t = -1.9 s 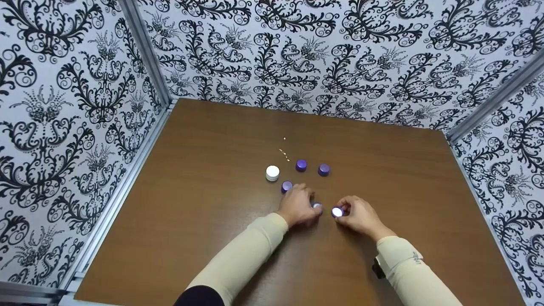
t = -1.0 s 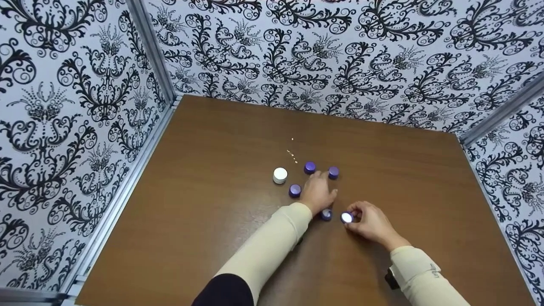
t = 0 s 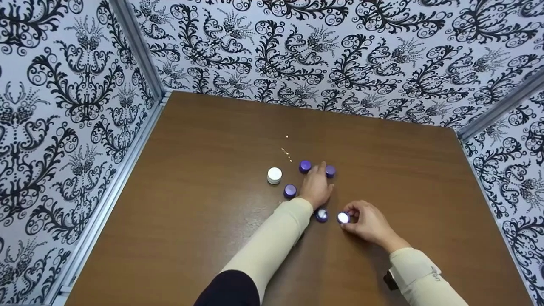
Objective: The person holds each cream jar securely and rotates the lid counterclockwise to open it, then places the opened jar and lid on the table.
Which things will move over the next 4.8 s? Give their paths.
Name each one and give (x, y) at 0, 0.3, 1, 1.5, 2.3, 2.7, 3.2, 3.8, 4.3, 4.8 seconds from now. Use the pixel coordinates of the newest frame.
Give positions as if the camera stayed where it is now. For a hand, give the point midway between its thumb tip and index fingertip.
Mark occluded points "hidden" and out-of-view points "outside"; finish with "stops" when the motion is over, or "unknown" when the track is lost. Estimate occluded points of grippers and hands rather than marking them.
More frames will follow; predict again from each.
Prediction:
small purple cream jar with lid: (330, 172) (330, 172) (331, 172) (333, 175) (331, 183) (326, 185) (323, 188) (322, 187) (322, 187) (325, 189)
left hand: (330, 175) (331, 174) (332, 174) (333, 177) (334, 185) (329, 188) (327, 190) (327, 190) (327, 189) (331, 192)
right hand: (346, 222) (345, 222) (345, 222) (345, 222) (346, 222) (346, 223) (345, 223) (344, 223) (345, 220) (343, 207)

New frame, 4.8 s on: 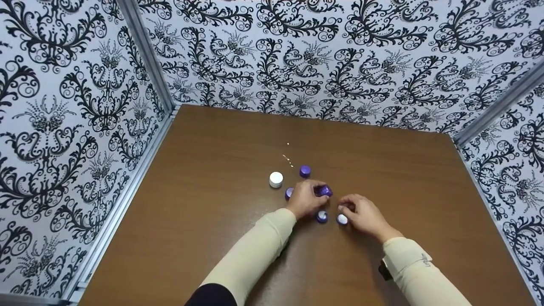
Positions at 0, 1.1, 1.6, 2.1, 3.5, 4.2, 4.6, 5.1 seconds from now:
left hand: (329, 194) (333, 200) (334, 202) stops

